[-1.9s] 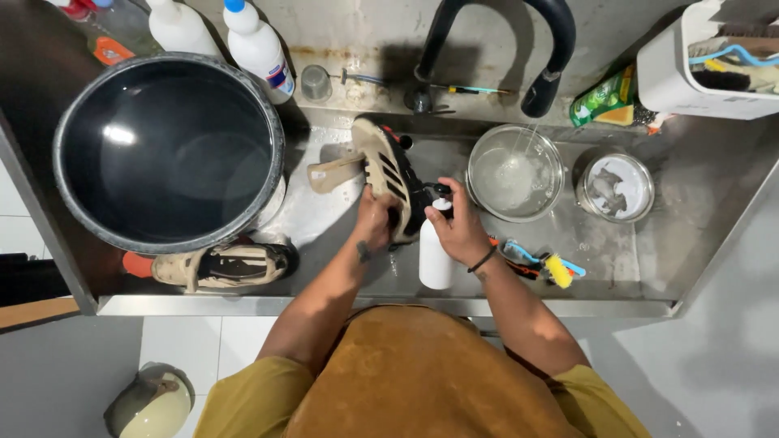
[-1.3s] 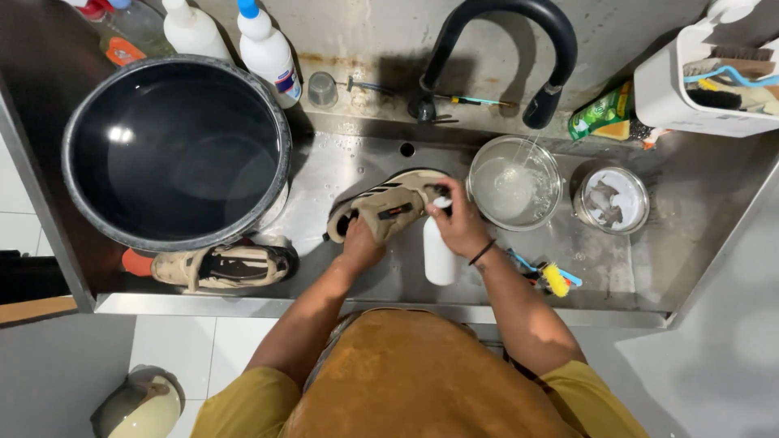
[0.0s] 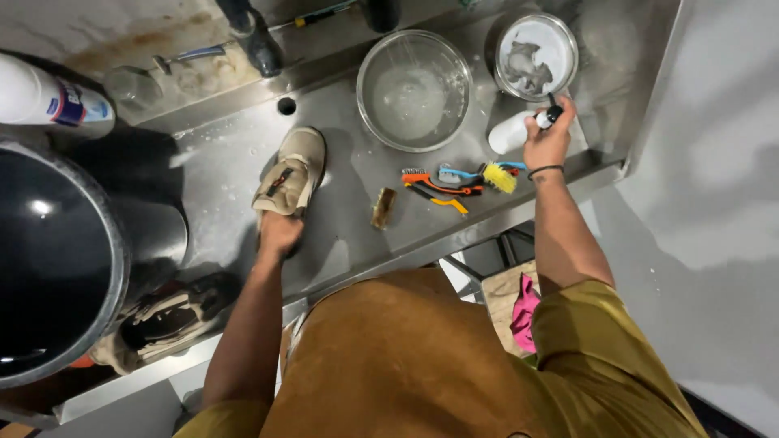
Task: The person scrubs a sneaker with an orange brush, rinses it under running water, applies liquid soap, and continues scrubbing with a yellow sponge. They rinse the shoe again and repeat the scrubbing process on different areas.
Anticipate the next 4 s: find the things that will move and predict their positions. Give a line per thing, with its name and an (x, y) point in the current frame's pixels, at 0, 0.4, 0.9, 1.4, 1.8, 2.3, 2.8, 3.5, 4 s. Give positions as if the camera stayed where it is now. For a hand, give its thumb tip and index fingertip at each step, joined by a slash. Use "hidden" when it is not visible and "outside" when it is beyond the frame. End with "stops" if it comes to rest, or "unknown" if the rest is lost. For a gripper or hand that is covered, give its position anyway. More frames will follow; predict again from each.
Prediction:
beige sneaker with black stripes: (288, 183) (286, 186) (259, 218) (267, 225) (274, 231) (267, 233) (285, 188) (282, 179) (286, 168)
wooden scrub brush with yellow bristles: (383, 208) (383, 208) (383, 208) (383, 208) (383, 208) (383, 208) (372, 197) (310, 148) (287, 177)
left hand: (301, 218)/(293, 208) (289, 220)/(287, 213) (273, 254)/(268, 250) (278, 263)/(275, 276) (291, 262)/(292, 269) (283, 272)/(284, 268) (303, 208)/(295, 202) (280, 195)/(283, 193) (287, 190)/(290, 174)
right hand: (529, 116)/(563, 96) (435, 166)/(443, 149) (411, 114)/(417, 123) (422, 92)/(417, 99) (427, 92)/(422, 88) (451, 44)/(456, 46) (368, 217)/(366, 186) (302, 150)/(307, 141) (282, 196)/(288, 166)

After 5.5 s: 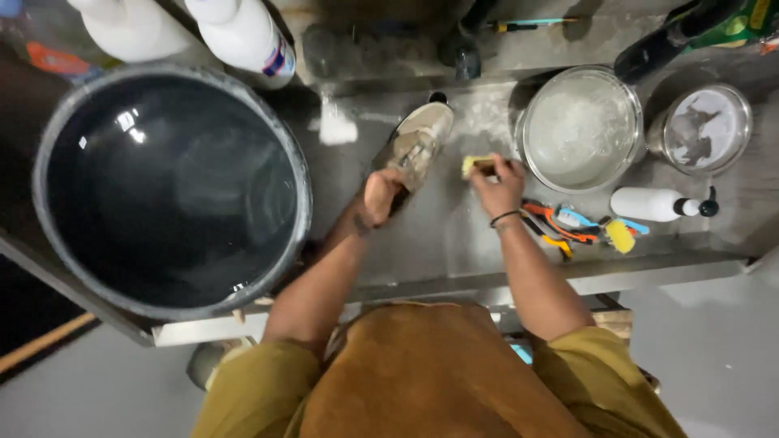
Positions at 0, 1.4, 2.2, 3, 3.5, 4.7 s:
beige sneaker with black stripes: (410, 156) (406, 169) (406, 178) (412, 161) (401, 163) (408, 169)
wooden scrub brush with yellow bristles: (481, 165) (445, 148) (411, 170) (448, 154) (420, 153) (540, 135)
left hand: (418, 161)/(405, 174) (421, 199)/(420, 203) (433, 186)/(416, 170) (395, 135)/(426, 145) (389, 133)/(421, 143) (397, 180)/(395, 159)
right hand: (470, 170)/(491, 154) (428, 148)/(435, 145) (406, 175)/(412, 157) (424, 167)/(443, 153) (409, 157)/(425, 138) (510, 143)/(536, 127)

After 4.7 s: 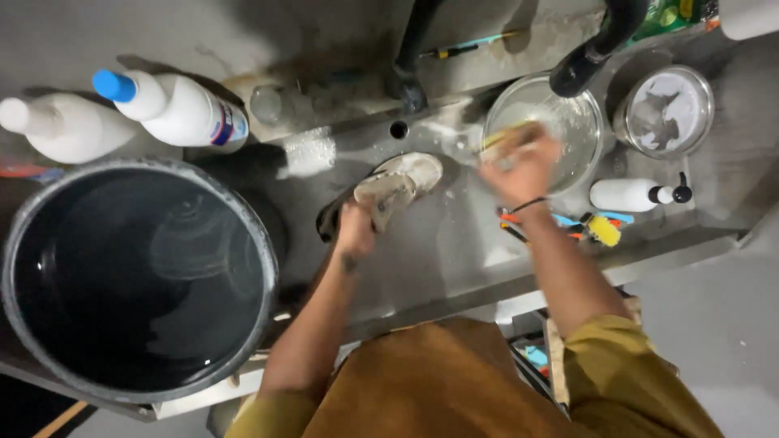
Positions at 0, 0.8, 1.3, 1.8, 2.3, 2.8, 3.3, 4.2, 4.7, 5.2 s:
beige sneaker with black stripes: (382, 192) (377, 190) (375, 188) (371, 201) (368, 203) (376, 189) (370, 198) (364, 199) (370, 195) (362, 198)
wooden scrub brush with yellow bristles: (509, 141) (391, 204) (385, 209) (379, 203) (379, 199) (472, 149) (426, 151) (404, 168) (463, 188) (416, 180)
left hand: (374, 206)/(368, 184) (360, 190)/(374, 192) (368, 188)/(379, 188) (357, 183)/(375, 181) (353, 177)/(378, 178) (395, 194)/(385, 167) (378, 217)/(368, 192) (378, 220)/(367, 187) (376, 220)/(370, 185) (367, 216)/(376, 191)
right hand: (479, 154)/(502, 135) (390, 207)/(403, 198) (381, 213)/(391, 203) (372, 207)/(380, 182) (379, 211)/(383, 183) (465, 160)/(475, 143) (403, 172)/(411, 156) (398, 180)/(403, 160) (472, 194)/(484, 176) (404, 193)/(415, 177)

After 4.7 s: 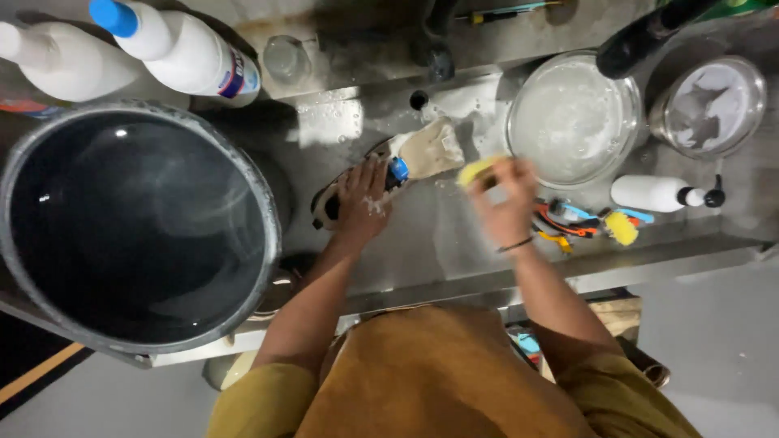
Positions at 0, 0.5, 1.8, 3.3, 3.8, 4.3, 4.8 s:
beige sneaker with black stripes: (386, 172) (377, 174) (370, 177) (372, 176) (365, 180) (372, 178) (368, 173)
wooden scrub brush with yellow bristles: (483, 173) (434, 160) (413, 153) (569, 137) (444, 128) (435, 192) (430, 182)
left hand: (389, 199)/(386, 161) (380, 193)/(392, 168) (382, 191)/(392, 179) (440, 165)/(445, 138) (425, 177)/(423, 153) (418, 163)/(417, 140) (425, 161)/(423, 142)
right hand: (492, 180)/(507, 163) (420, 173)/(433, 157) (404, 156)/(417, 145) (547, 141)/(575, 116) (446, 154)/(442, 94) (438, 203)/(422, 170) (434, 197)/(428, 161)

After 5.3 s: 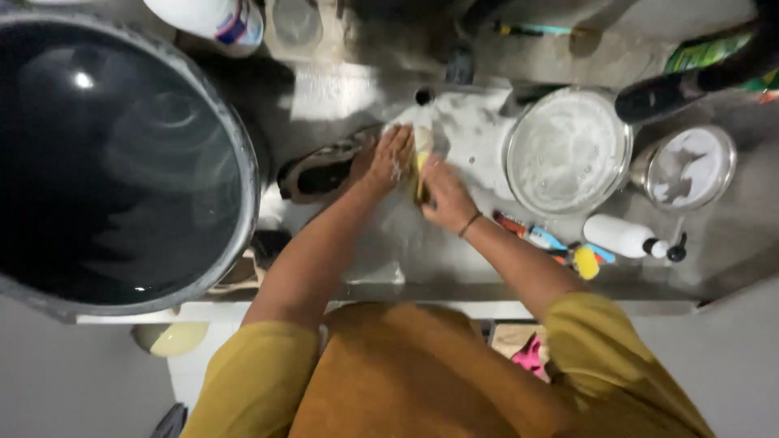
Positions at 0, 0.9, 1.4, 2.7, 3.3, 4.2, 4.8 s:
wooden scrub brush with yellow bristles: (421, 178) (553, 152) (415, 146) (425, 125) (381, 156) (556, 152) (400, 140)
left hand: (397, 132)/(406, 125) (414, 174)/(412, 133) (396, 175)/(405, 134) (379, 150)/(391, 125) (362, 172)/(376, 145) (361, 157)/(355, 146) (343, 149)/(339, 150)
right hand: (422, 196)/(427, 157) (533, 153)/(579, 130) (420, 146)/(428, 130) (394, 146)/(409, 131) (379, 156)/(390, 141) (538, 154)/(568, 137) (376, 194)/(374, 169)

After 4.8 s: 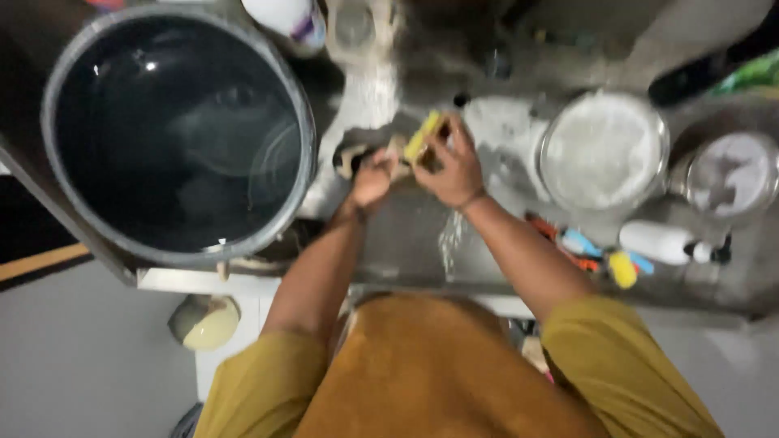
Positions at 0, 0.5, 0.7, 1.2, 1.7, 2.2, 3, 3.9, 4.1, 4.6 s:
wooden scrub brush with yellow bristles: (427, 137) (424, 142) (430, 127) (407, 141) (523, 138) (432, 162) (558, 156) (438, 157) (432, 165) (595, 145)
left hand: (374, 151)/(370, 151) (378, 147)/(396, 149) (400, 171)/(396, 144) (386, 178)/(383, 151) (394, 176)/(392, 137) (385, 180)/(389, 144) (370, 196)/(360, 184) (379, 196)/(368, 203) (376, 200)/(366, 207) (390, 201)/(377, 203)
right hand: (403, 188)/(402, 163) (402, 186)/(403, 153) (405, 145)/(415, 120) (404, 154)/(412, 139) (513, 143)/(536, 131) (410, 170)/(430, 157) (544, 155)/(566, 151) (430, 168)/(447, 150) (438, 160)/(449, 157) (574, 142)/(597, 141)

